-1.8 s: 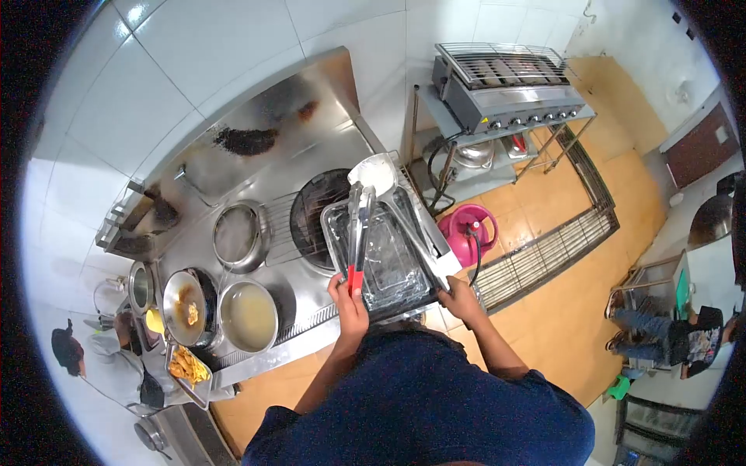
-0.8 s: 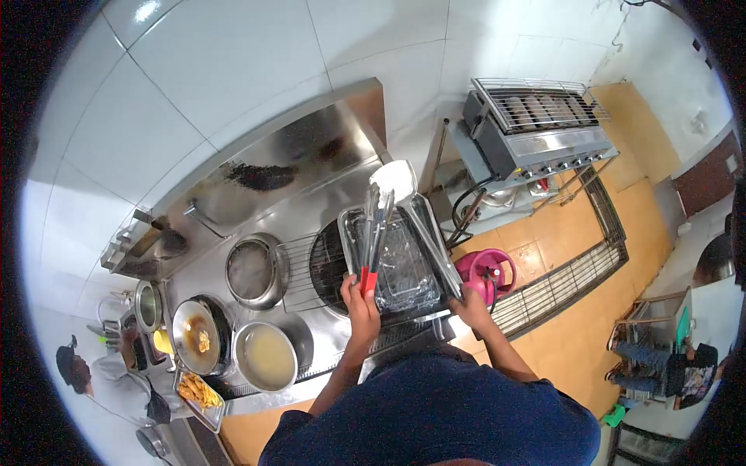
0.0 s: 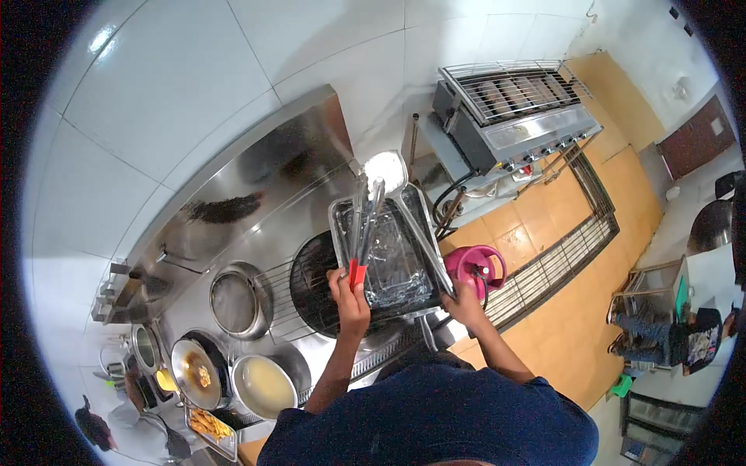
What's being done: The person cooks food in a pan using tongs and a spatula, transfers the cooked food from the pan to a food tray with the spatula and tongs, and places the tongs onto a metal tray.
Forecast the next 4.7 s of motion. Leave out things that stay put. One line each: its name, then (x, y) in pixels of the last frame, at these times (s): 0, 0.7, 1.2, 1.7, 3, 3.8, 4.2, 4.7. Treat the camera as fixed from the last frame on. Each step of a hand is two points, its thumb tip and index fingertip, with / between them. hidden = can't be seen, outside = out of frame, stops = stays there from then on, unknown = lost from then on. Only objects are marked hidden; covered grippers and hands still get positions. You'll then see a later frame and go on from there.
empty rectangular metal tray: (388, 252) (410, 229) (440, 225) (464, 237) (482, 321) (427, 329) (381, 334) (348, 343)
red-handled metal tongs: (362, 231) (391, 198) (424, 192) (457, 204) (489, 296) (417, 305) (366, 318) (328, 334)
long metal spatula: (416, 225) (439, 208) (466, 206) (494, 228) (510, 317) (469, 298) (423, 301) (388, 306)
left hand: (358, 285)/(353, 274) (379, 248)/(376, 238) (407, 238)/(402, 228) (436, 245)/(434, 235) (453, 327)/(454, 316) (395, 357)/(390, 343) (355, 371)/(349, 361) (328, 384)/(324, 371)
right hand: (443, 297)/(447, 291) (455, 280)/(458, 271) (472, 280)/(474, 272) (485, 297)/(488, 292) (482, 376)/(483, 373) (465, 370)/(467, 364) (443, 367)/(442, 361) (419, 367)/(418, 362)

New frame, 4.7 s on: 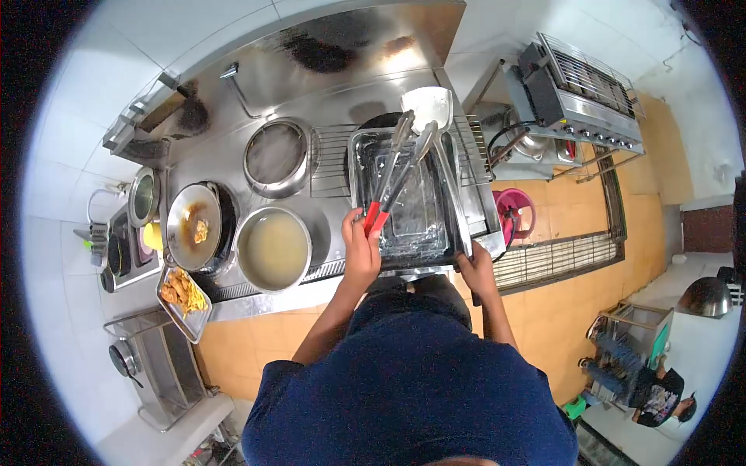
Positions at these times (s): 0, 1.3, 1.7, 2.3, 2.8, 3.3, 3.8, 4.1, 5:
empty rectangular metal tray: (406, 198) (354, 298) (328, 307) (291, 317) (284, 302) (278, 269) (270, 255) stops
red-handled metal tongs: (396, 174) (329, 283) (302, 292) (263, 304) (250, 284) (242, 253) (241, 237) (230, 239) (181, 249)
long metal spatula: (451, 181) (394, 268) (370, 284) (336, 300) (316, 281) (308, 253) (302, 239) (296, 228) (217, 258)
left hand: (373, 231)/(371, 218) (328, 335)/(321, 322) (301, 339)/(294, 327) (259, 346)/(257, 334) (255, 329)/(252, 318) (249, 296)/(245, 288) (242, 278)/(239, 271) (230, 281)/(227, 272) (187, 287)/(195, 293)
right hand: (459, 254)/(459, 249) (412, 328)/(413, 326) (383, 341)/(383, 338) (345, 351)/(346, 351) (337, 339)/(340, 336) (327, 300)/(330, 299) (312, 286)/(321, 286) (310, 283)/(322, 286) (223, 295)/(232, 300)

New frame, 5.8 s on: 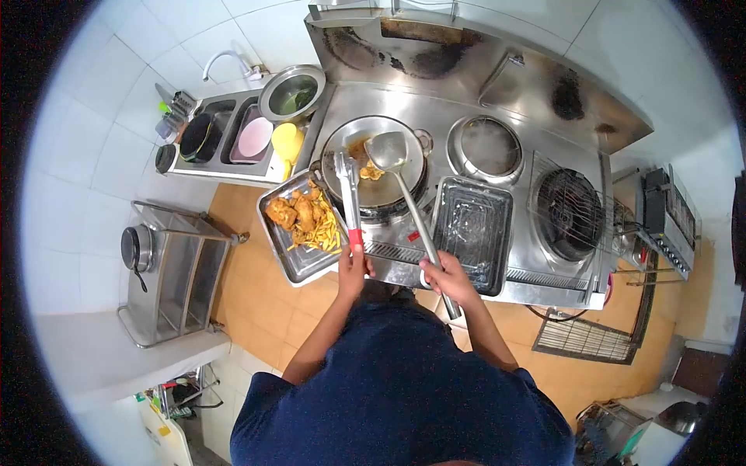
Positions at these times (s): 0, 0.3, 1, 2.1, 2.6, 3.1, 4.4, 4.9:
red-handled metal tongs: (351, 202) (353, 194) (326, 204) (344, 204) (345, 199) (345, 196) (353, 191) (351, 190)
long metal spatula: (423, 223) (410, 225) (400, 219) (388, 215) (390, 216) (386, 212) (422, 197) (422, 200)
left hand: (359, 244)/(364, 248) (358, 242)/(360, 247) (321, 238)/(312, 242) (337, 239)/(329, 243) (339, 233)/(330, 234) (337, 229)/(328, 230) (348, 219)/(335, 215) (349, 215)/(336, 212)

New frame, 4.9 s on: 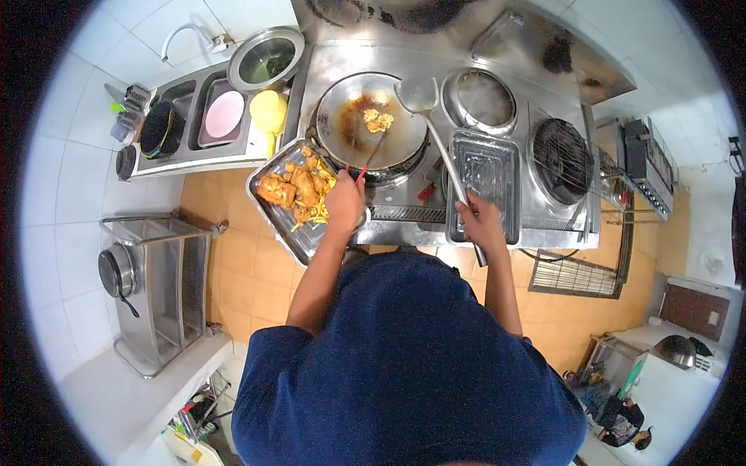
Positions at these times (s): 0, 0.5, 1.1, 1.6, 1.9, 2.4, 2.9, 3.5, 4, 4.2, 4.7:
red-handled metal tongs: (360, 154) (362, 144) (361, 150) (357, 145) (360, 135) (366, 154) (354, 154) (344, 146) (352, 157) (350, 155) (338, 143)
long metal spatula: (448, 157) (448, 156) (441, 157) (444, 159) (444, 159) (445, 160) (439, 161) (426, 157) (445, 163) (441, 161) (432, 156)
small golden piece of fried food: (378, 120) (371, 119) (377, 123) (376, 122) (375, 120) (381, 125) (375, 124) (362, 127) (367, 127) stops
left hand: (362, 181)/(345, 180) (364, 168)/(347, 166) (359, 175)/(343, 171) (357, 173)/(339, 168) (354, 161)/(338, 154) (361, 173)/(348, 159) (349, 182)/(332, 181) (343, 172)/(326, 171) (346, 183)/(329, 182) (342, 183)/(324, 182) (321, 176)/(326, 189)
right hand: (459, 205)/(458, 201) (460, 204)/(459, 198) (455, 203)/(454, 203) (457, 204)/(455, 202) (456, 204)/(456, 202) (455, 205)/(455, 199) (453, 204)/(458, 188) (442, 201)/(447, 183) (459, 213)/(466, 194) (459, 213)/(465, 194) (452, 213)/(458, 191)

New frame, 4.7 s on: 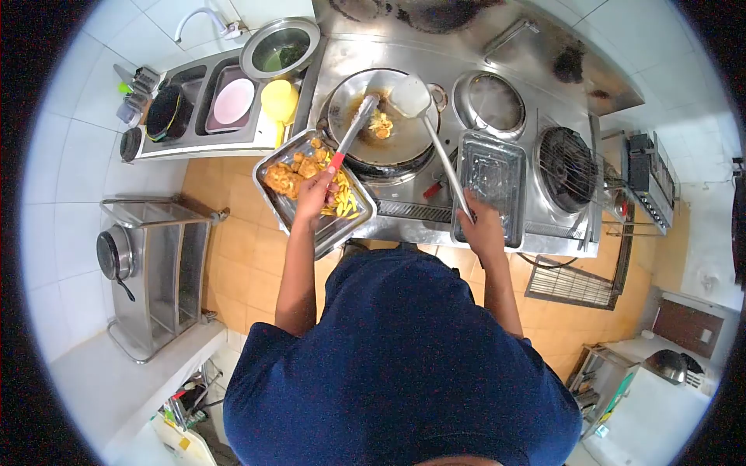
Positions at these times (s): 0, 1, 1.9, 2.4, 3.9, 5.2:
red-handled metal tongs: (350, 136) (354, 137) (355, 139) (352, 146) (334, 140) (345, 156)
long metal spatula: (443, 155) (446, 165) (468, 162) (459, 155) (422, 165) (415, 175)
left hand: (331, 167)/(335, 181) (339, 164)/(338, 172) (345, 164)/(329, 165) (342, 167)/(325, 167) (310, 171)/(308, 183) (334, 182)/(347, 188)
right hand: (459, 212)/(466, 191) (455, 216)/(463, 197) (473, 217)/(482, 201) (470, 209)/(479, 191) (419, 203)/(423, 207) (412, 234)/(426, 232)

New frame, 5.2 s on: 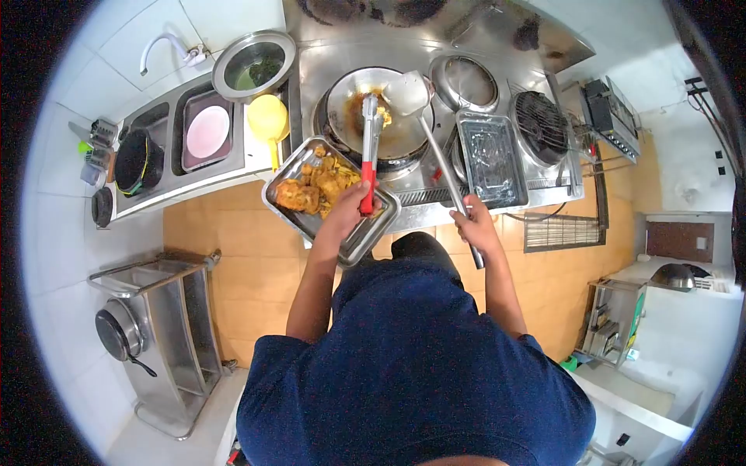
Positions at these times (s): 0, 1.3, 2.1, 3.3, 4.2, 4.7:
red-handled metal tongs: (369, 154) (378, 162) (405, 156) (413, 150) (403, 140) (398, 144)
long metal spatula: (441, 158) (434, 167) (471, 165) (480, 156) (493, 148) (484, 155)
small golden piece of fried food: (384, 114) hidden hidden hidden (412, 115) (407, 115)
left hand: (366, 181)/(378, 185) (378, 189)/(379, 193) (410, 178)/(413, 180) (422, 177)/(421, 180) (411, 164)/(393, 170) (404, 165)/(387, 171)
right hand: (452, 213)/(462, 207) (454, 204)/(452, 203) (492, 197)/(491, 196) (495, 194)/(492, 189) (505, 187)/(504, 175) (498, 193)/(497, 182)

